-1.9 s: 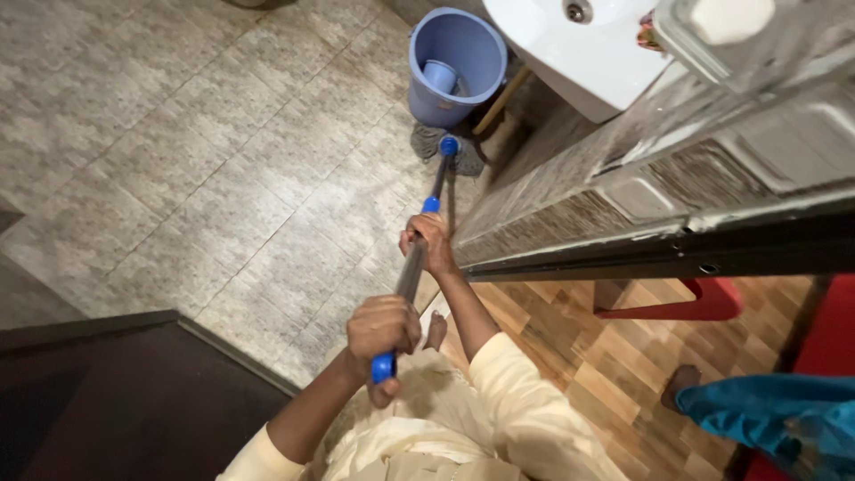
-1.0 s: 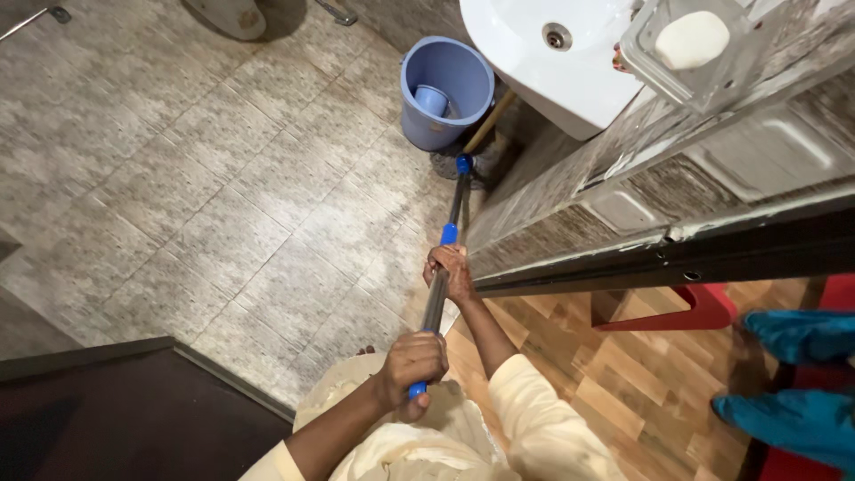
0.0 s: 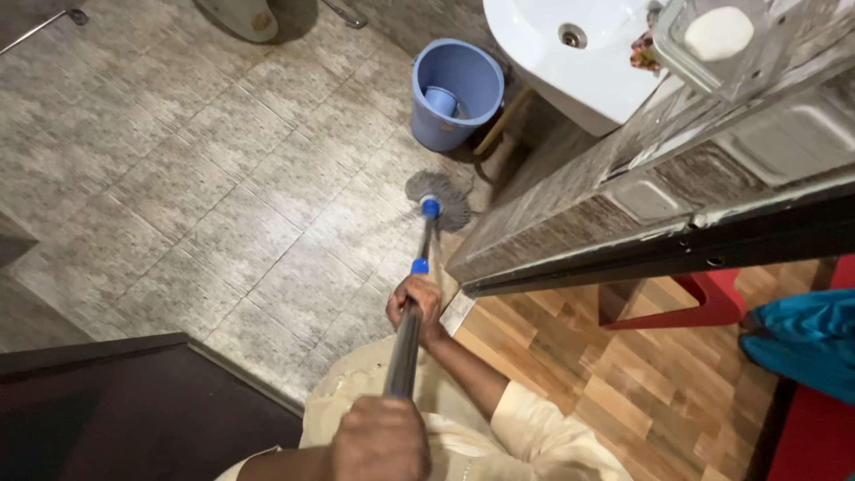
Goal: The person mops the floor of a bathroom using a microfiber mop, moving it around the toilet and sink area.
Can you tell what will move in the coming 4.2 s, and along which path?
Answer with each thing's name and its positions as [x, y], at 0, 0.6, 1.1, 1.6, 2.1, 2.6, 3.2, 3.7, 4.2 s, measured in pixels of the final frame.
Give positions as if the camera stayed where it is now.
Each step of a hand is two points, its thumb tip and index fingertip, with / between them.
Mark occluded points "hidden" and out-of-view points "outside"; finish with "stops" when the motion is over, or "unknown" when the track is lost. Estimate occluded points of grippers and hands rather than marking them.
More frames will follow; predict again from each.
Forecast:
grey microfiber mop with blue and steel handle: [419, 267] [418, 214] [396, 248] [385, 220] [367, 190] [377, 234] [369, 202] [364, 187] [375, 232]
left hand: [421, 462]/[403, 456] [487, 385]/[461, 383] [487, 420]/[483, 420] [468, 366]/[454, 369] [418, 311]/[408, 309] [462, 370]/[448, 363] [443, 328]/[421, 327] [422, 308]/[407, 304] [455, 365]/[442, 352]
right hand: [396, 294]/[406, 302] [410, 249]/[414, 247] [390, 288]/[404, 292] [396, 293]/[390, 270] [371, 274]/[377, 272] [384, 328]/[398, 326] [380, 301]/[391, 298] [371, 280]/[380, 275] [379, 320]/[395, 323]

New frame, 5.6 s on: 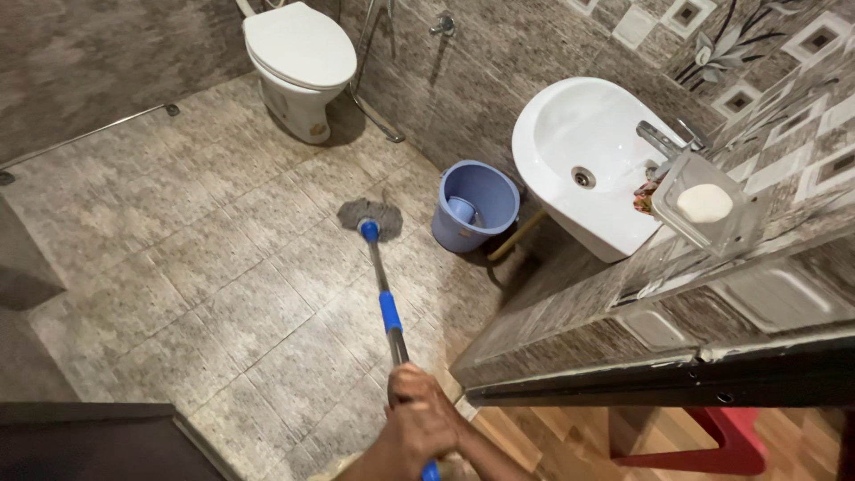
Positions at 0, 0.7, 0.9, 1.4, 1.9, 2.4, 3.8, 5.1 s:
grey microfiber mop with blue and steel handle: [389, 311] [387, 293] [386, 289] [391, 181] [382, 169] [353, 164] [347, 176] [327, 186]
left hand: [446, 464]/[435, 453] [435, 430]/[421, 419] [444, 421]/[431, 411] [423, 268]/[420, 259] [424, 256]/[398, 259] [369, 261]/[349, 250] [340, 273]/[329, 266] [324, 292]/[313, 281]
right hand: [391, 408]/[401, 401] [389, 377]/[394, 374] [386, 375]/[397, 372] [394, 245]/[398, 247] [382, 224]/[381, 244] [343, 229]/[350, 238] [325, 240]/[333, 239] [299, 253]/[309, 254]

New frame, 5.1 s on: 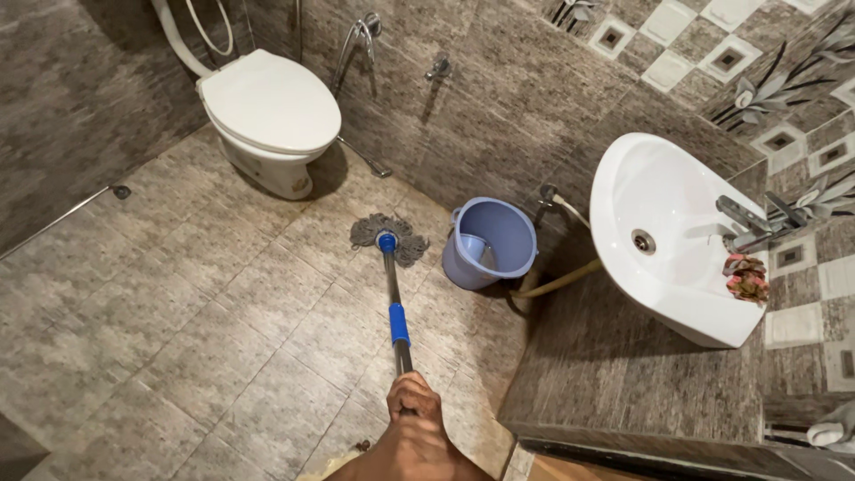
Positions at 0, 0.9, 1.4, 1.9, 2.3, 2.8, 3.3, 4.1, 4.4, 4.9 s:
grey microfiber mop with blue and steel handle: [398, 322] [412, 318] [420, 336] [427, 292] [429, 335] [428, 302] [423, 315] [426, 303] [423, 303] [420, 309]
left hand: [445, 472]/[428, 463] [457, 454]/[433, 445] outside [464, 420]/[449, 413] outside [459, 445]/[453, 436] [451, 479]/[437, 464] [457, 451]/[441, 442] [455, 451]/[442, 440] [447, 461]/[435, 449]
right hand: [387, 412]/[399, 411] [393, 404]/[401, 402] [402, 436]/[418, 432] [415, 374]/[423, 370] [413, 429]/[425, 428] [412, 379]/[422, 379] [398, 393]/[409, 400] [404, 380]/[416, 385] [404, 380]/[412, 382] [405, 398]/[414, 392]

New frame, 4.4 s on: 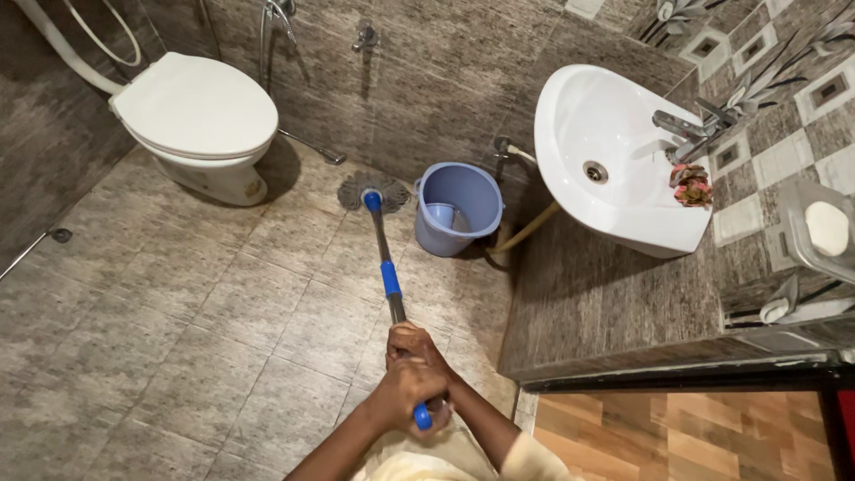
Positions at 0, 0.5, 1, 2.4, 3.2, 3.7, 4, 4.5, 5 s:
grey microfiber mop with blue and steel handle: [390, 278] [391, 284] [389, 308] [376, 302] [373, 301] [374, 277] [379, 297] [384, 276] [392, 290]
left hand: [447, 410]/[432, 403] [444, 421]/[430, 413] [460, 442]/[450, 435] [444, 456]/[435, 436] [438, 433]/[428, 433] [427, 397]/[419, 391] [445, 430]/[437, 425] [450, 402]/[443, 391] [468, 428]/[455, 417]
right hand: [388, 356]/[396, 356] [393, 372]/[401, 365] [387, 394]/[403, 393] [379, 391]/[388, 389] [369, 389]/[382, 387] [377, 352]/[383, 355] [374, 381]/[384, 383] [387, 357]/[398, 351] [397, 366]/[410, 361]

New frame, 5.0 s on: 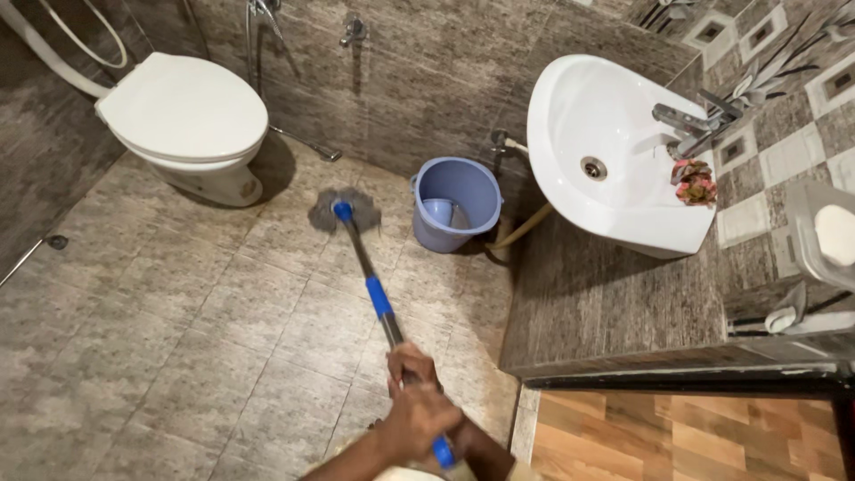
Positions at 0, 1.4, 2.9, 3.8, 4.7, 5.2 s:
grey microfiber mop with blue and steel handle: [378, 297] [347, 305] [328, 316] [326, 296] [326, 286] [335, 316]
left hand: [458, 438]/[444, 427] [460, 452]/[453, 439] [451, 448]/[424, 450] [435, 426]/[419, 424] [411, 421]/[397, 401] [420, 465]/[410, 439]
right hand: [385, 375]/[399, 369] [374, 376]/[379, 376] [358, 401]/[361, 397] [350, 372]/[367, 374] [347, 363]/[361, 361] [347, 403]/[364, 400]

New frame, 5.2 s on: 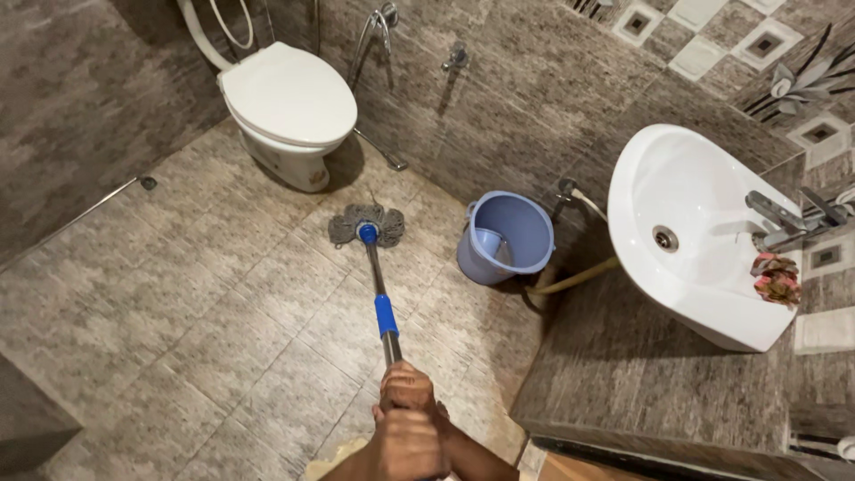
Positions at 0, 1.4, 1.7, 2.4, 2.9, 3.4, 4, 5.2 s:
grey microfiber mop with blue and steel handle: [386, 315] [383, 303] [385, 306] [397, 310] [399, 275] [399, 283] [405, 309] [408, 276]
left hand: outside/[430, 455] [404, 464]/[406, 432] outside/[420, 456] outside/[434, 479] [445, 421]/[438, 402] [422, 425]/[408, 418] [449, 477]/[439, 471] [427, 414]/[429, 394]
right hand: [374, 402]/[390, 404] [372, 389]/[382, 383] [379, 387]/[390, 387] [382, 394]/[398, 406] [389, 350]/[401, 351] [381, 345]/[392, 355] [389, 382]/[403, 391] [391, 348]/[400, 347]

